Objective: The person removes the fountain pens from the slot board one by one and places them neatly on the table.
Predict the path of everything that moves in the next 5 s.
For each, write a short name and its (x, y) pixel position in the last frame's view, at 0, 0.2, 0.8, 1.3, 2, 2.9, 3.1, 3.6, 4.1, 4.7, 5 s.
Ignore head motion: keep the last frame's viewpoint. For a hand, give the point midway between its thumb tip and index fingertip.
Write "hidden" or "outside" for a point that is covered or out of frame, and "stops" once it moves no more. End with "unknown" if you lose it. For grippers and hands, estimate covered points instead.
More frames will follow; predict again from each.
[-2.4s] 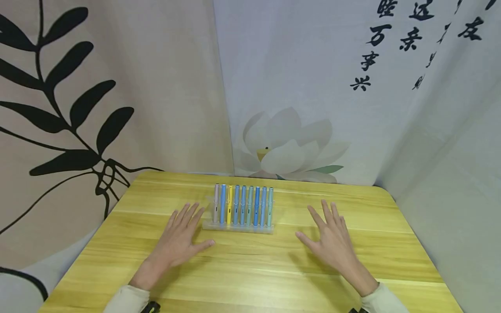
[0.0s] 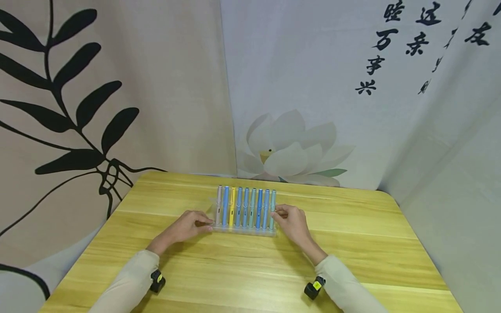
pale teal fountain pen: (272, 210) (273, 210) (274, 207) (282, 205) (300, 213) (307, 229) (308, 232) (307, 237) (305, 239) stops
right hand: (267, 210) (267, 211) (269, 207) (277, 204) (294, 210) (301, 226) (301, 229) (301, 234) (300, 236) (300, 236) (296, 223)

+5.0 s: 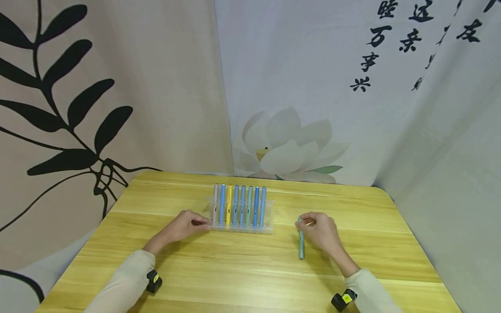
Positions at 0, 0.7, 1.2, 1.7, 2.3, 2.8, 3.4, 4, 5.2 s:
light blue fountain pen: (263, 208) (263, 208) (263, 208) (263, 207) (264, 203) (272, 200) (287, 203) (300, 208) (313, 228)
right hand: (292, 220) (267, 211) (257, 212) (256, 213) (258, 207) (266, 203) (280, 206) (295, 211) (308, 228)

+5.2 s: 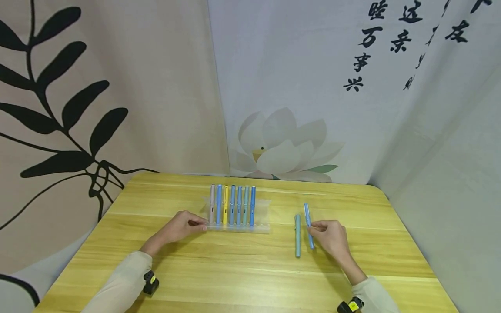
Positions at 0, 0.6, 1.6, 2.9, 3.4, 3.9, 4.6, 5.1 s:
light blue fountain pen: (309, 226) (309, 234) (304, 236) stops
bright blue fountain pen: (253, 207) (253, 207) (253, 207) (253, 207) (252, 207) (253, 206) (254, 202) (263, 200)
right hand: (304, 227) (304, 232) (302, 229) (256, 212) (248, 210) (247, 211) (248, 205) (258, 203)

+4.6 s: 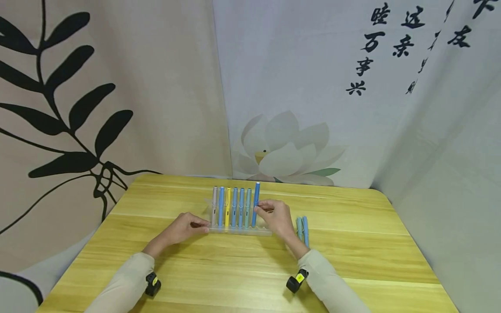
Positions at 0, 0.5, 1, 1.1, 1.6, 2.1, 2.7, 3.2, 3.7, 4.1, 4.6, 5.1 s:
bright blue fountain pen: (256, 204) (265, 202) (281, 204) (284, 204) (298, 208) (307, 216) (312, 225) (314, 233) (314, 237) (314, 237) (312, 244) (312, 244)
right hand: (251, 207) (261, 205) (275, 206) (278, 207) (292, 211) (300, 217) (306, 226) (309, 233) (309, 237) (309, 237) (306, 226) (288, 217)

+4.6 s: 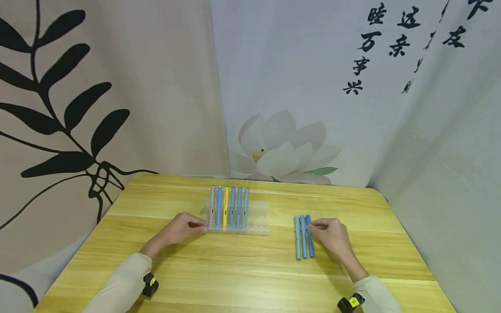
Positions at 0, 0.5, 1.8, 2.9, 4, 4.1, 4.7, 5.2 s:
pale teal fountain pen: (246, 208) (246, 208) (245, 208) (247, 203) (275, 202) (279, 203) (301, 211) (314, 219)
right hand: (304, 225) (286, 216) (240, 212) (241, 206) (269, 204) (273, 204) (295, 212) (309, 219)

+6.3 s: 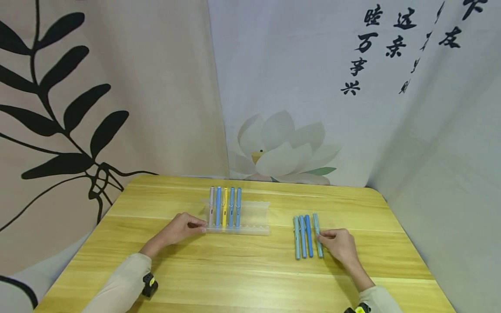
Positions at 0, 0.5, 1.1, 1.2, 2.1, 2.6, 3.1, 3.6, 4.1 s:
right hand: (313, 236) (313, 235) (301, 219) (296, 218) (254, 214) (239, 213) (233, 212) (233, 213) (233, 208)

